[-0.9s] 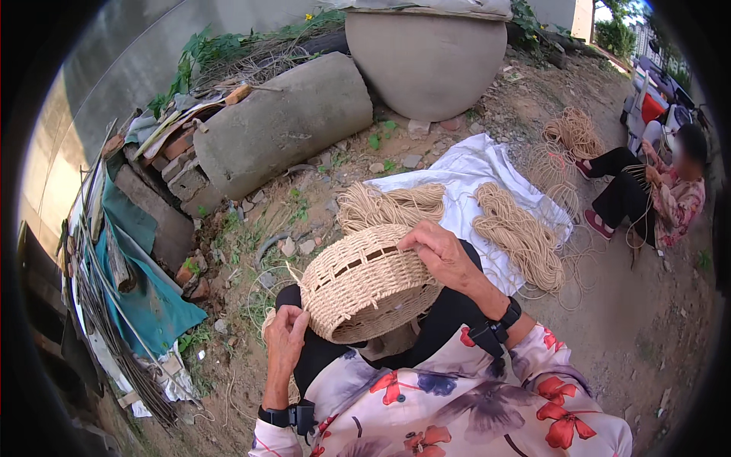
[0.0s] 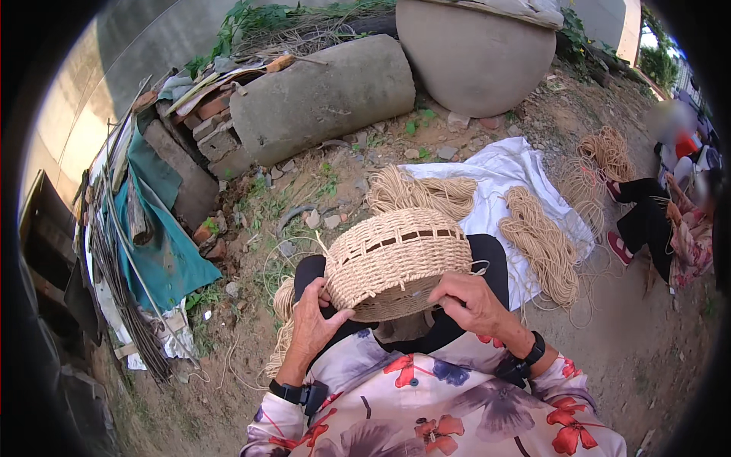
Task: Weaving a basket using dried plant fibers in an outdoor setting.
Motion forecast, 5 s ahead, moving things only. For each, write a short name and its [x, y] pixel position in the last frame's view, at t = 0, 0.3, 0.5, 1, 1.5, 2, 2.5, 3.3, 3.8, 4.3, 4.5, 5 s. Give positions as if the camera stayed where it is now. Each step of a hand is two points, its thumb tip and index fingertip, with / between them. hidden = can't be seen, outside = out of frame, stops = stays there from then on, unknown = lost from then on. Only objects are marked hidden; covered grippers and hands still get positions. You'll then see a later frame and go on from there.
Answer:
fiber weaving strand: [324, 286] [329, 281] [328, 279] [337, 270] [338, 269] [341, 271] [339, 266] [342, 261] [328, 265] [322, 264] [324, 260] [326, 254]
left hand: [348, 313]/[324, 281] [333, 291]/[329, 283] [332, 282]/[329, 284] [335, 280]/[337, 269] [333, 284]/[339, 271] [331, 286]/[338, 274] [337, 276]/[342, 268] [336, 275]/[333, 269] [309, 265]/[329, 277] [332, 282]/[328, 279] [332, 278]/[330, 273] [325, 283]/[322, 282]
right hand: [447, 303]/[438, 300] [382, 294]/[377, 295] [388, 304]/[376, 297] [403, 250]/[379, 248] [393, 251]/[368, 248] [391, 256]/[366, 252] [375, 278]/[369, 261] [371, 285]/[368, 266] [382, 271]/[368, 262] [367, 278]/[366, 262] [375, 285]/[375, 271] [373, 284]/[369, 272]

